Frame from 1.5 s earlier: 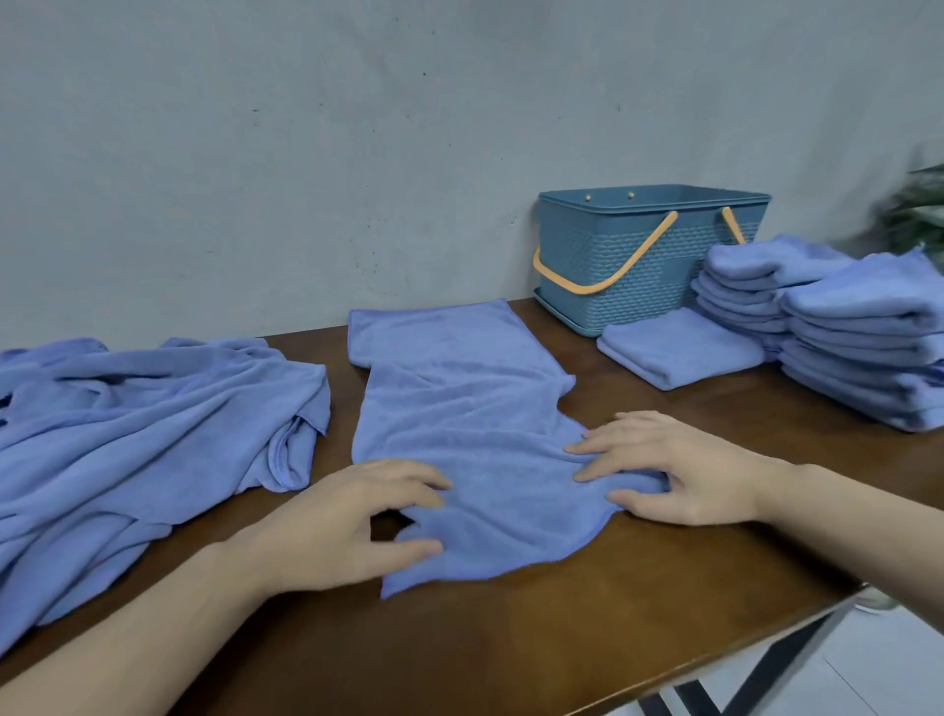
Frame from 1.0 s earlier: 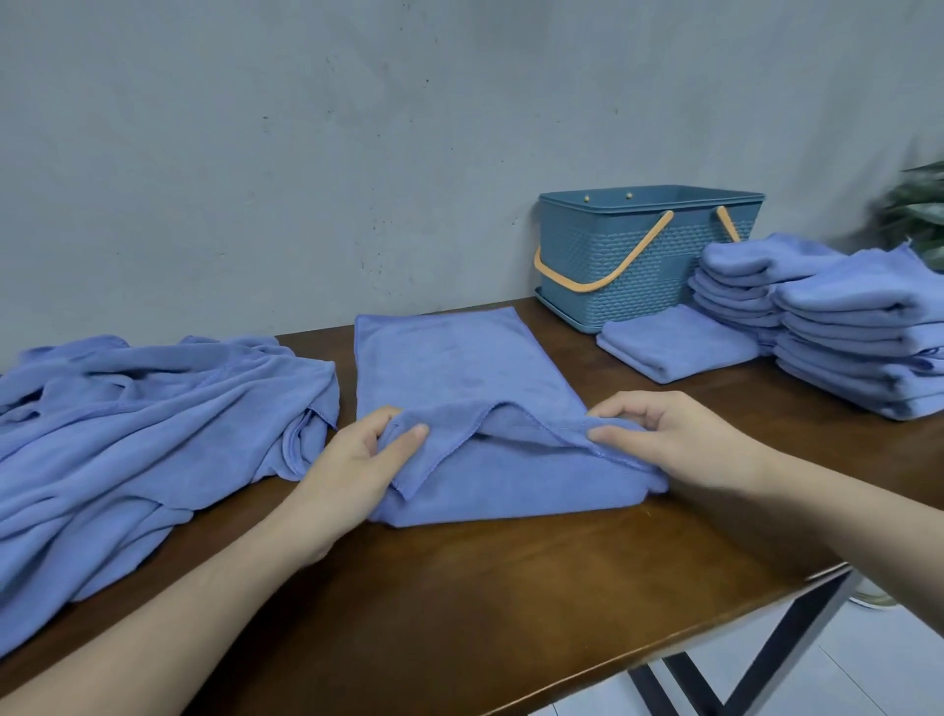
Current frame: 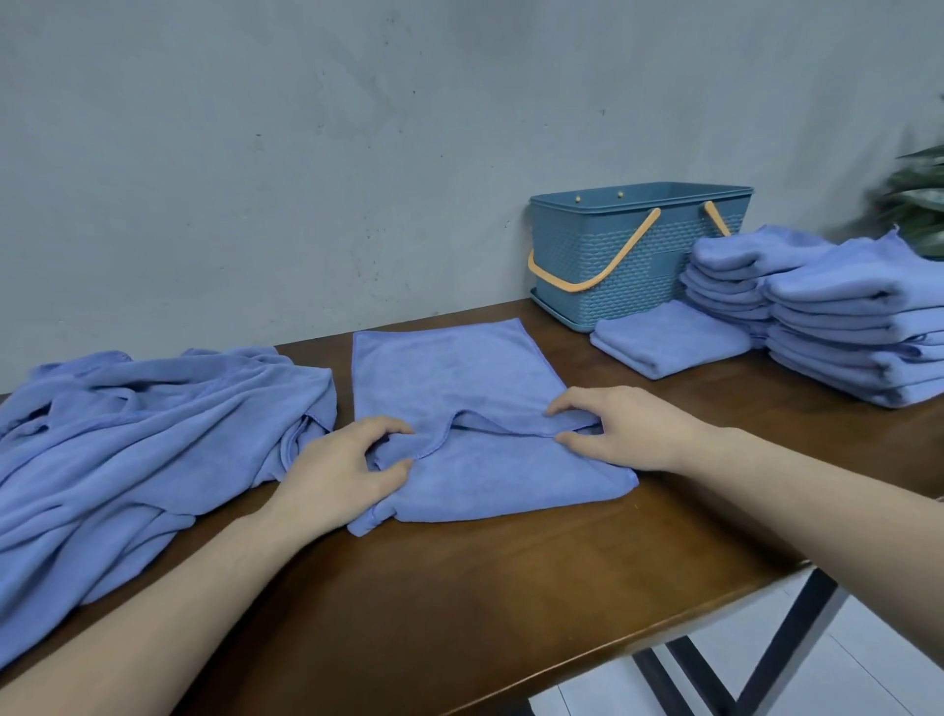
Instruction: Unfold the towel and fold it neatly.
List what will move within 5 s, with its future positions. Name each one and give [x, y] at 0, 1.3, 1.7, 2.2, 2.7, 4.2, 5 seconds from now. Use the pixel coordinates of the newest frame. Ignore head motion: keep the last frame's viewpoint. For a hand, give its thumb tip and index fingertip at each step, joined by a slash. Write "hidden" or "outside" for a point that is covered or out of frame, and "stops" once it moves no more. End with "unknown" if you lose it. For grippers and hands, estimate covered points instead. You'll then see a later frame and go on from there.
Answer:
blue towel: [475, 425] [505, 438] [511, 444] [513, 438] [505, 438] [490, 378] [486, 376]
left hand: [405, 460]/[414, 430] [389, 348]/[391, 357] [379, 346]/[387, 353] [381, 334]/[378, 340] [380, 361]/[366, 348] [365, 395]/[366, 410] [427, 417]/[388, 363]
right hand: [558, 438]/[545, 411] [547, 312]/[544, 319] [554, 335]/[551, 346] [548, 321]/[549, 329] [542, 336]/[546, 324] [479, 413]/[477, 422] [490, 399]/[488, 408]

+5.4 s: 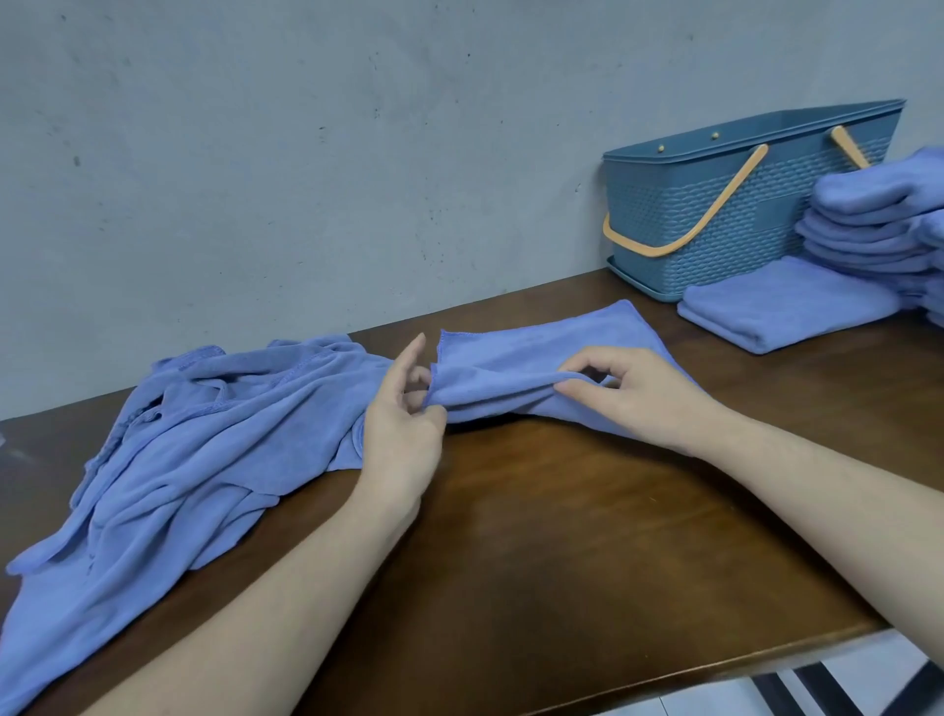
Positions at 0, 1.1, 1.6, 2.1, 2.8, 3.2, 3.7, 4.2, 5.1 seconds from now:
blue towel: [543, 365] [540, 403] [552, 411] [556, 430] [535, 421] [552, 413] [538, 415] [466, 432] [446, 435]
left hand: [429, 414]/[427, 338] [392, 460]/[416, 441] [410, 454]/[416, 465] [398, 394]/[402, 396] [420, 412]/[432, 406] [483, 454]/[510, 425] [459, 407]/[484, 396] [400, 349]/[411, 348] [394, 445]/[414, 399]
right hand: [556, 382]/[557, 394] [702, 441]/[680, 428] [718, 437]/[722, 437] [690, 345]/[711, 375] [632, 353]/[640, 360] [638, 350]/[687, 382] [614, 350]/[612, 352] [452, 366]/[454, 315] [515, 446]/[494, 428]

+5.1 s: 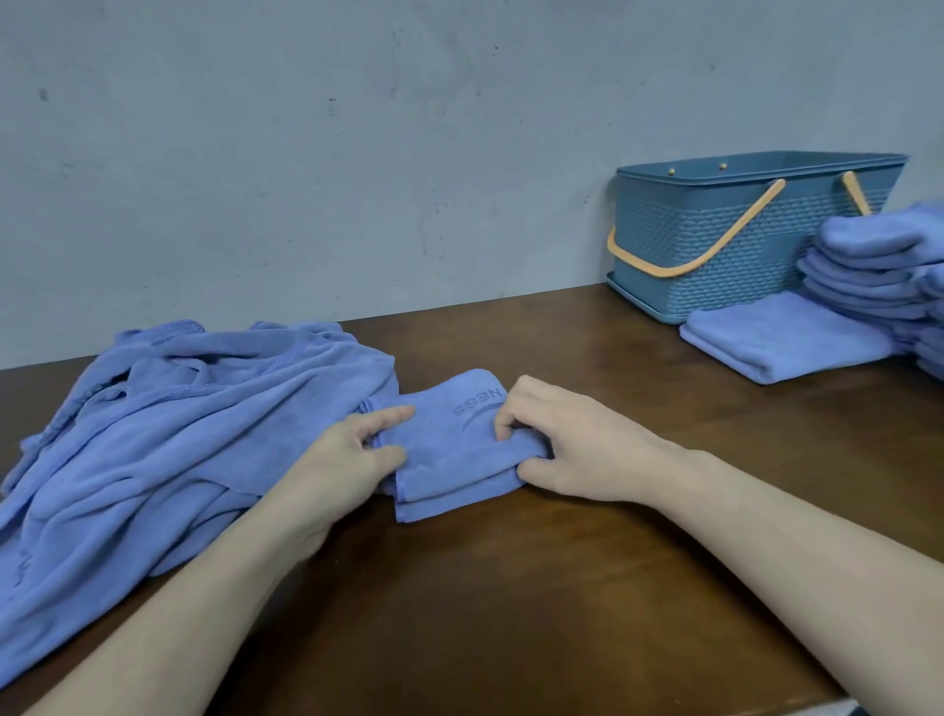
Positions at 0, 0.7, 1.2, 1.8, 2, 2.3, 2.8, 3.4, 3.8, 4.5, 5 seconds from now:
blue towel: [454, 443] [469, 442] [510, 374] [652, 348] [710, 329] [740, 326] [754, 314] [781, 318] stops
blue towel: [192, 450] [192, 450] [192, 450] [192, 450] [192, 450] [192, 450] [192, 450] [192, 450] [200, 385] [473, 411] [491, 433]
left hand: [393, 448]/[418, 400] [450, 435]/[426, 396] [487, 376]/[499, 373] [637, 346]/[650, 305] [715, 332]/[688, 296] [777, 326]/[734, 297] [694, 345]/[688, 324] [418, 418]/[408, 384] [361, 365]/[345, 385] [493, 362]/[493, 381] [506, 391]/[512, 398]
right hand: [525, 459]/[506, 439] [483, 401]/[529, 428] [548, 341]/[547, 331] [702, 336]/[713, 309] [774, 303]/[783, 276] [821, 295]/[810, 272] [741, 315]/[733, 296] [506, 378]/[495, 353] [477, 392]/[463, 363] [587, 362]/[559, 359] [562, 361]/[547, 358]

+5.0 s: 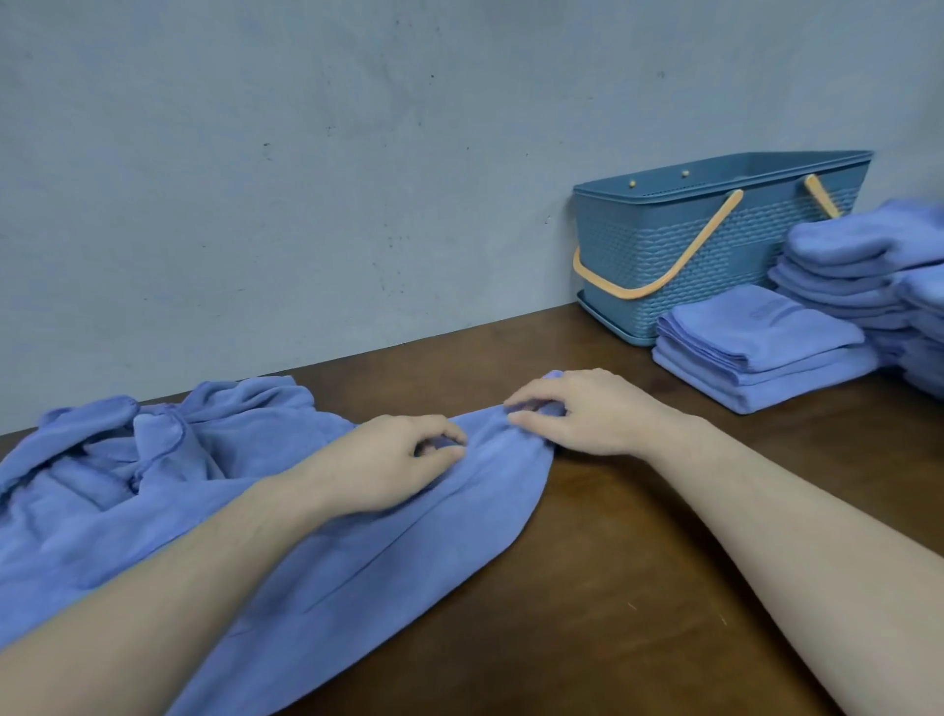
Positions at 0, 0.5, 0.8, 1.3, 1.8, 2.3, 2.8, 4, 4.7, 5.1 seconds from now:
blue towel: [361, 568] [384, 556] [383, 545] [371, 534] [370, 522] [378, 514] [377, 513] [358, 533] [343, 556] [456, 511]
left hand: [456, 447]/[465, 451] [450, 443]/[441, 440] [440, 384]/[431, 376] [443, 344]/[443, 332] [420, 319]/[416, 321] [450, 310]/[456, 313] [400, 305]/[413, 307] [403, 389]/[370, 407] [394, 508]/[373, 480] [443, 524]/[417, 530]
right hand: [516, 407]/[503, 402] [527, 438]/[529, 432] [533, 407]/[541, 393] [520, 359]/[512, 378] [535, 361]/[531, 375] [511, 388]/[505, 361] [542, 371]/[550, 375] [456, 369]/[445, 369] [438, 457]/[447, 458] [563, 511]/[543, 450]

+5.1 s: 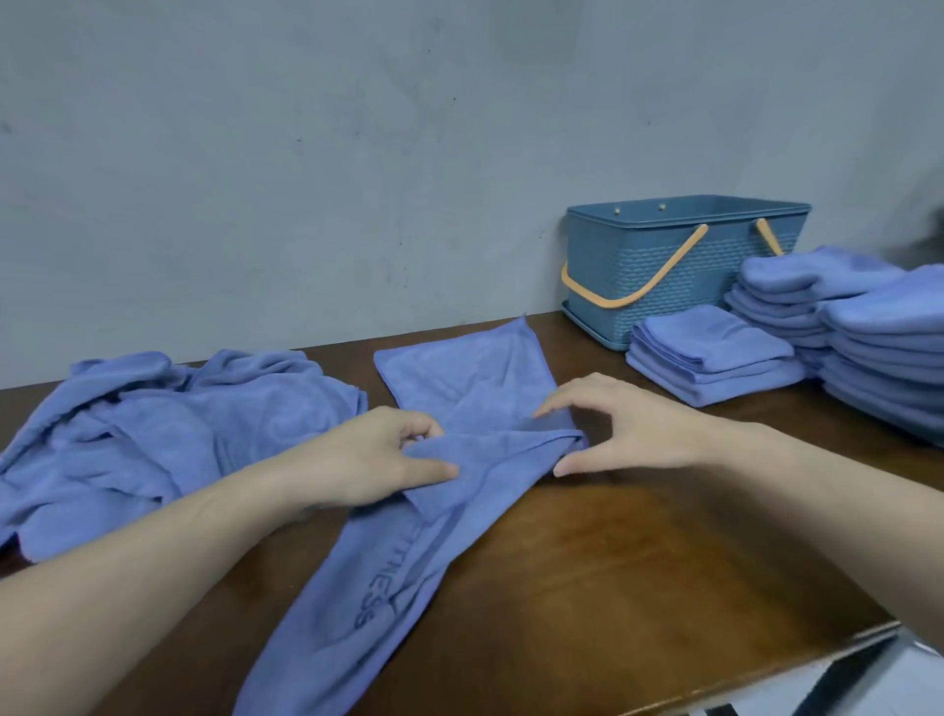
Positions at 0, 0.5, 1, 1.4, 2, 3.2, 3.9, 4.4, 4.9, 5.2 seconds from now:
blue towel: [450, 480] [488, 460] [524, 447] [542, 476] [526, 431] [553, 513] [544, 491] [542, 480] [543, 467] [546, 477]
left hand: [457, 468]/[434, 472] [568, 471]/[523, 456] [492, 445]/[489, 462] [501, 558]/[481, 540] [426, 376]/[428, 375] [437, 383]/[450, 384] [420, 395]/[414, 379] [415, 385]/[422, 374] [448, 460]/[399, 501] [482, 547]/[462, 562]
right hand: [553, 464]/[537, 419] [553, 420]/[559, 422] [602, 401]/[611, 413] [624, 437]/[631, 448] [575, 351]/[577, 358] [615, 389]/[614, 396] [597, 378]/[611, 386] [590, 367]/[596, 369] [626, 407]/[649, 415] [674, 498]/[711, 527]

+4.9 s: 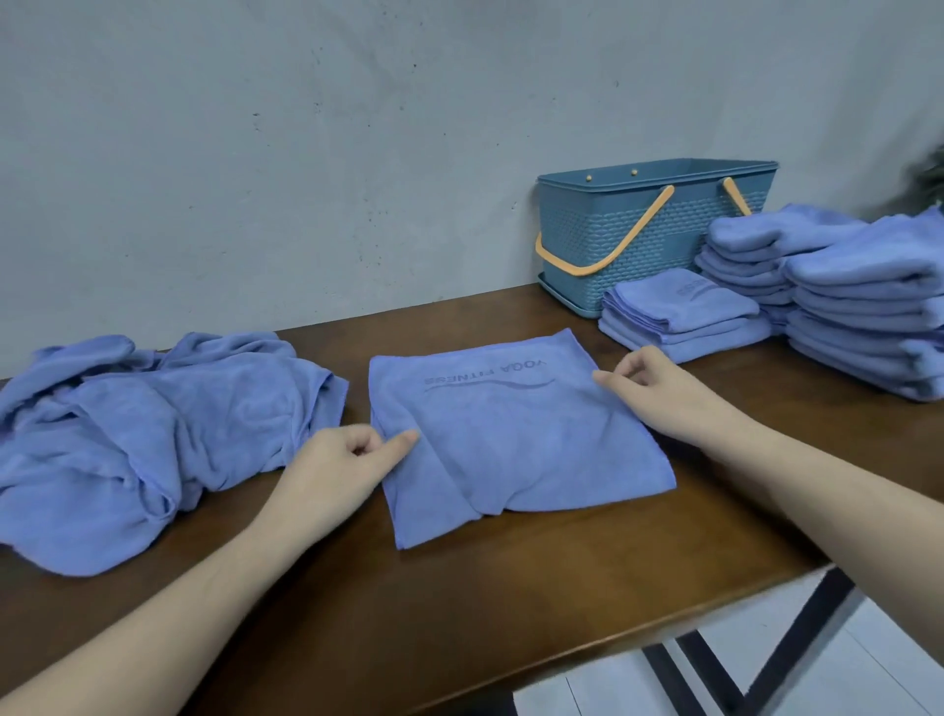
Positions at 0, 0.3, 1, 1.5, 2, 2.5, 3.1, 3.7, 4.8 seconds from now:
blue towel: [509, 431] [504, 437] [505, 465] [504, 468] [499, 465] [507, 460] [511, 444] [501, 409] [494, 407]
left hand: [413, 427]/[366, 469] [442, 506]/[423, 521] [377, 522]/[389, 493] [355, 542]/[365, 537] [354, 579]/[371, 558] [357, 472]/[370, 485] [380, 460]/[376, 463] [392, 388]/[391, 356] [401, 397]/[395, 411]
right hand: [591, 369]/[615, 376] [630, 451]/[666, 477] [659, 475]/[730, 491] [678, 488]/[718, 491] [692, 519]/[668, 514] [683, 430]/[688, 417] [665, 424]/[644, 411] [596, 341]/[563, 333] [593, 366]/[619, 383]

